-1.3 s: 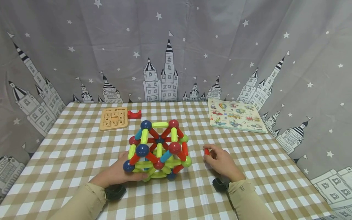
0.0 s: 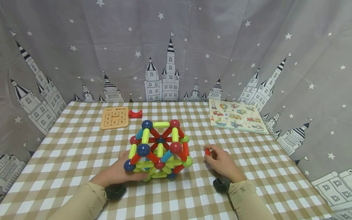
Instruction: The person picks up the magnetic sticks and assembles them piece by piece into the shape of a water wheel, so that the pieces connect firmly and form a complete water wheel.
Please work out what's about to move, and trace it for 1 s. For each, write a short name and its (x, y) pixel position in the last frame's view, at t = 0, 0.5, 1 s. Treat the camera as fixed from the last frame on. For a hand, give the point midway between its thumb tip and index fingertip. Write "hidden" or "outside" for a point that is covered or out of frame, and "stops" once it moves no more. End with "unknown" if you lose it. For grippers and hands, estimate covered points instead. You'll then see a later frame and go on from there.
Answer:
red magnetic stick: (207, 153) (207, 153) (209, 139)
right hand: (197, 152) (197, 152) (200, 138)

